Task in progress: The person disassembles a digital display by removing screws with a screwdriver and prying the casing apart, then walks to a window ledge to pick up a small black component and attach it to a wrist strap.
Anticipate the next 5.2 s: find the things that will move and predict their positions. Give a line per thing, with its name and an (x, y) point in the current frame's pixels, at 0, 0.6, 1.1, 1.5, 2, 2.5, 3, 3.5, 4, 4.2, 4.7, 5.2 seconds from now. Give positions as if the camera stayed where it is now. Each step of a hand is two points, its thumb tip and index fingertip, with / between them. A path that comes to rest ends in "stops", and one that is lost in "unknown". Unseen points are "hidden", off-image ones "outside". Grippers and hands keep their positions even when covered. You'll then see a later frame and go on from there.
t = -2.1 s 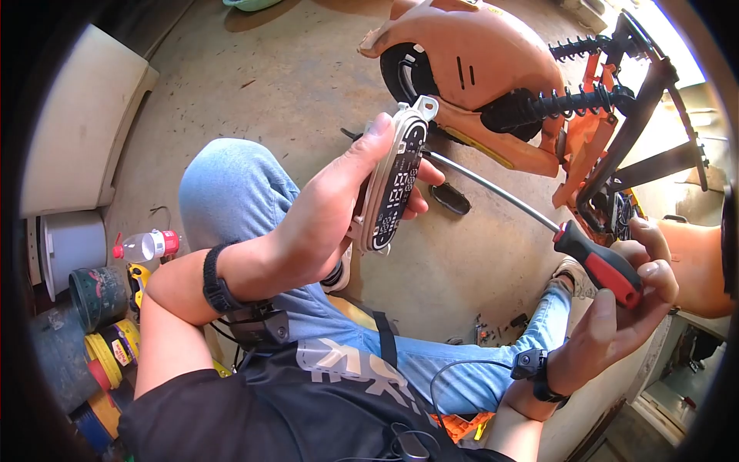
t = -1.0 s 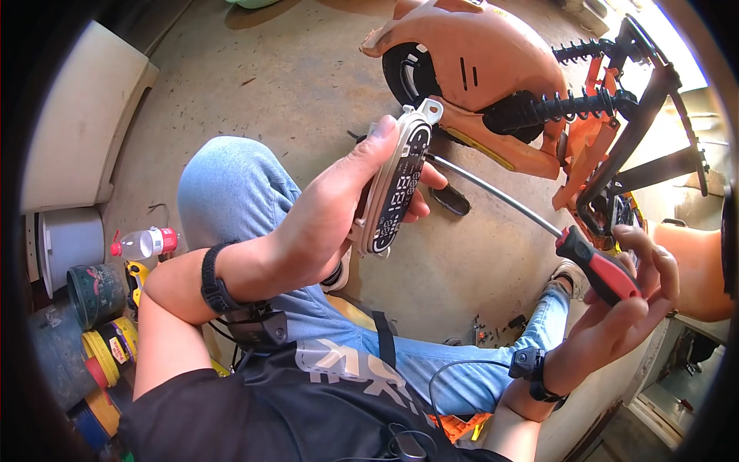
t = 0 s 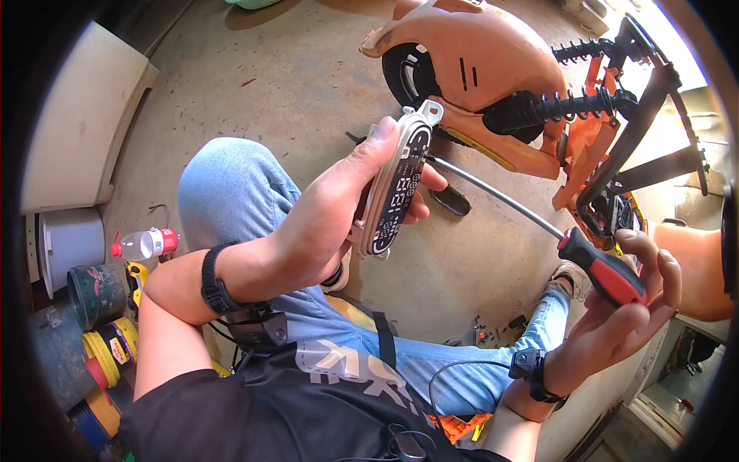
red and black screwdriver: (555, 232) (557, 232) (559, 232) (558, 232) (560, 229) (559, 231) (562, 231) (564, 233) (565, 233) (568, 235) (575, 252) (577, 264)
right hand: (640, 306)/(662, 249) (644, 300)/(667, 244) (636, 295)/(670, 244) (640, 289)/(667, 239) (641, 304)/(671, 235) (643, 289)/(668, 234) (642, 294)/(671, 238) (643, 299)/(679, 244) (642, 302)/(673, 245) (646, 308)/(677, 248) (659, 310)/(687, 262) (665, 316)/(686, 264)

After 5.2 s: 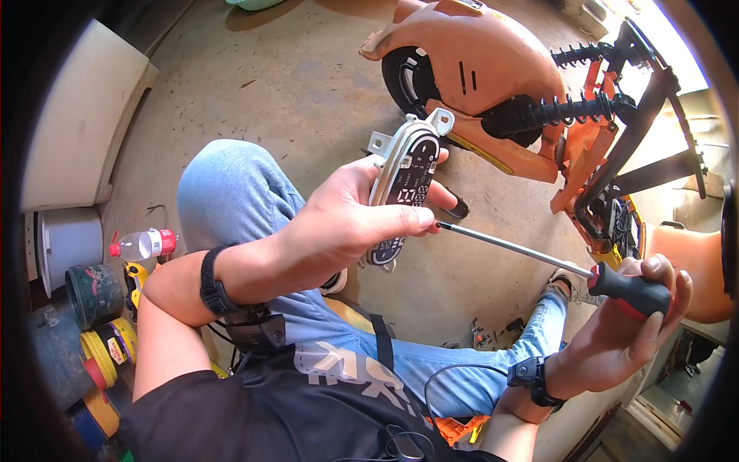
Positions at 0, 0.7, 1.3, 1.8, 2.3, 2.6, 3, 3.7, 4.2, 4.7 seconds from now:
oval digital display unit: (405, 189) (408, 195) (407, 193) (408, 196) (408, 196) (408, 196) (402, 207) (370, 225) (303, 154) (305, 120)
red and black screwdriver: (574, 268) (579, 265) (582, 267) (581, 271) (583, 271) (592, 273) (569, 312) (483, 285) hidden hidden
left hand: (435, 211)/(438, 158) (441, 221)/(447, 168) (443, 220)/(450, 169) (442, 227)/(451, 178) (440, 231)/(451, 178) (441, 229)/(452, 179) (440, 230)/(451, 190) (406, 244)/(424, 204) (313, 142)/(360, 108) (317, 106)/(355, 89)
right hand: (662, 319)/(683, 267) (661, 319)/(682, 267) (658, 324)/(681, 271) (659, 335)/(684, 274) (659, 333)/(685, 274) (671, 332)/(683, 280) (572, 348)/(600, 271) (436, 256)/(469, 248) (430, 193)/(437, 183) (403, 210)/(410, 202)

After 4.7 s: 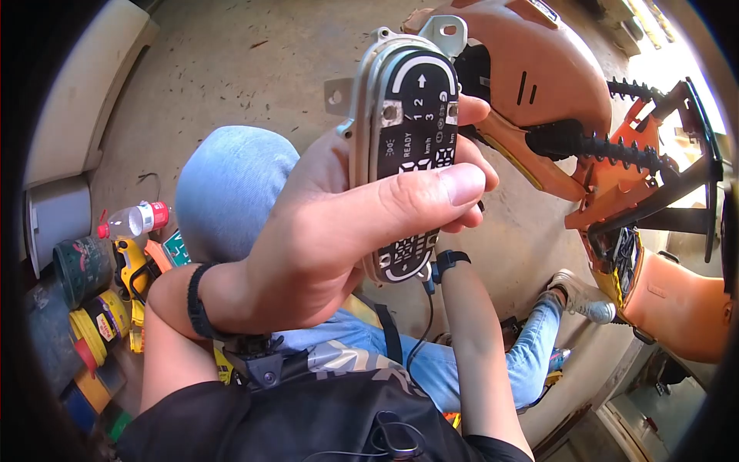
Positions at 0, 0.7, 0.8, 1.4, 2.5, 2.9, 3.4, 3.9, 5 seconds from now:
oval digital display unit: (406, 156) (407, 180) (410, 187) (480, 242) (519, 230) (513, 213) (506, 206) (492, 205) (485, 202)
red and black screwdriver: hidden (483, 218) (501, 228) (611, 347) (565, 335) (561, 330) (558, 328) (560, 339) (565, 363)
left hand: (469, 175)/(464, 115) (458, 187)/(466, 124) (459, 186)/(469, 126) (444, 141)/(542, 166) (535, 172)/(552, 182) (530, 170)/(541, 168) (513, 161)/(534, 163) (496, 149)/(517, 153) (489, 146)/(509, 150)
right hand: (419, 200)/(426, 192) (496, 183)/(487, 189) (537, 192)/(523, 189) (646, 418)/(663, 371) (632, 410)/(613, 341) (635, 383)/(605, 333) (626, 380)/(605, 335) (617, 418)/(621, 345) (603, 439)/(632, 375)

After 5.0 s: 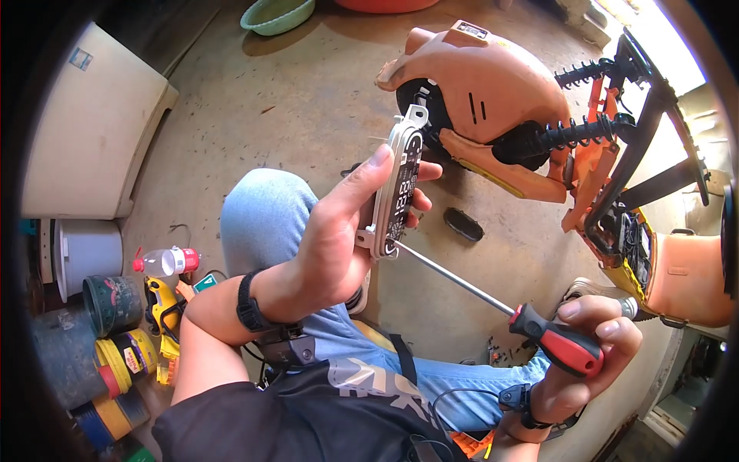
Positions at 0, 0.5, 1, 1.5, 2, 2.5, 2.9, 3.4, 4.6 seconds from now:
right hand: (582, 393)/(612, 321) (584, 381)/(617, 320) (580, 389)/(617, 320) (571, 374)/(622, 319) (566, 364)/(619, 314) (590, 356)/(622, 303) (591, 366)/(622, 307) (605, 377)/(624, 297) (595, 359)/(625, 294)

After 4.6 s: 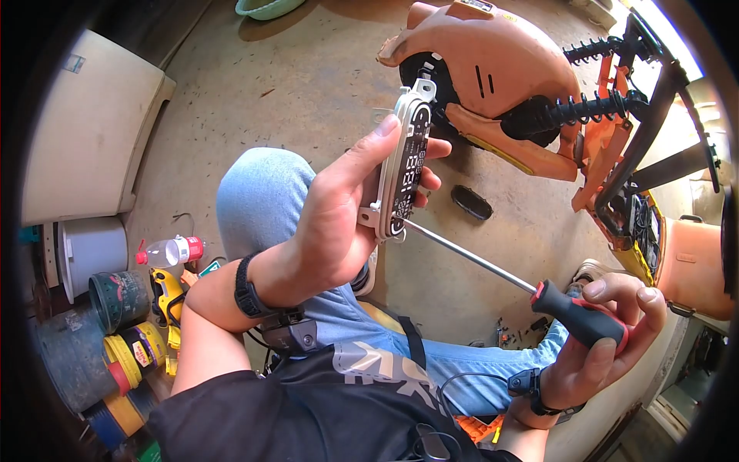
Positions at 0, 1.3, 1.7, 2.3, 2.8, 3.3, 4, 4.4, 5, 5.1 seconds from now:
oval digital display unit: (405, 165) (404, 162) (402, 162) (401, 161) (402, 162) (405, 166) (402, 164) (405, 168) (419, 197) (411, 200)
red and black screwdriver: (530, 289) (531, 290) (533, 287) (531, 293) (534, 288) (539, 283) (560, 273) (566, 289) (471, 288) (464, 292)
left hand: (380, 117)/(425, 120) (379, 116)/(423, 120) (382, 115)/(425, 123) (376, 116)/(421, 119) (379, 116)/(423, 119) (382, 119)/(425, 123) (402, 124)/(423, 133) (392, 130)/(428, 130) (418, 209)/(433, 154) (411, 219)/(420, 150)
right hand: (619, 347)/(646, 278) (611, 369)/(645, 283) (620, 356)/(646, 282) (614, 366)/(640, 281) (613, 367)/(649, 282) (616, 348)/(655, 277) (641, 315)/(667, 258) (626, 301)/(627, 251) (417, 274)/(439, 248) (409, 277)/(431, 253)

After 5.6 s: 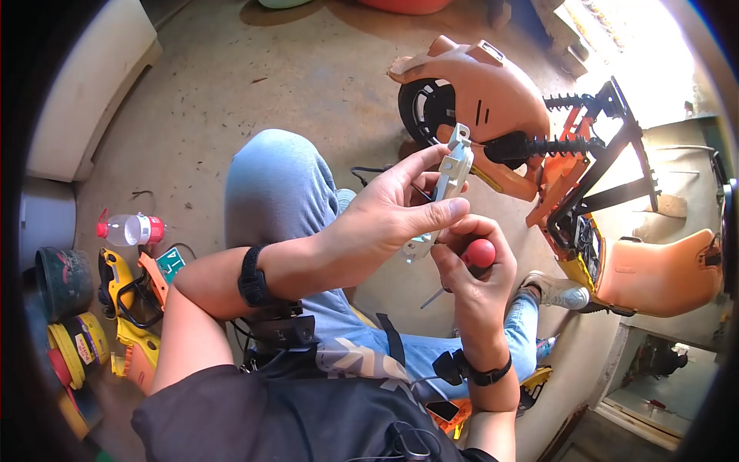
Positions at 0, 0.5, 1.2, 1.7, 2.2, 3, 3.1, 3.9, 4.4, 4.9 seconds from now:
oval digital display unit: (447, 191) (393, 164) (395, 128) (395, 124) (393, 127) (403, 145) (413, 149) (512, 167) (518, 186) (514, 192)
red and black screwdriver: (473, 259) (474, 232) (413, 225) (425, 229) (564, 207) (636, 261) (631, 272) (597, 288) (611, 262) (604, 262)
left hand: (462, 201)/(451, 154) (388, 128)/(425, 140) (381, 83)/(406, 106) (380, 79)/(407, 100) (378, 86)/(414, 94) (392, 104)/(427, 111) (402, 105)/(438, 115) (516, 140)/(521, 149) (536, 204)/(509, 139) (526, 223)/(506, 146)
right hand: (435, 251)/(453, 228) (467, 194)/(479, 181) (400, 221)/(403, 218) (414, 215)/(418, 214) (531, 285)/(585, 264) (602, 383)/(647, 355) (620, 381)/(651, 319) (642, 339)/(643, 283) (626, 298)/(636, 271) (639, 288)/(630, 254)

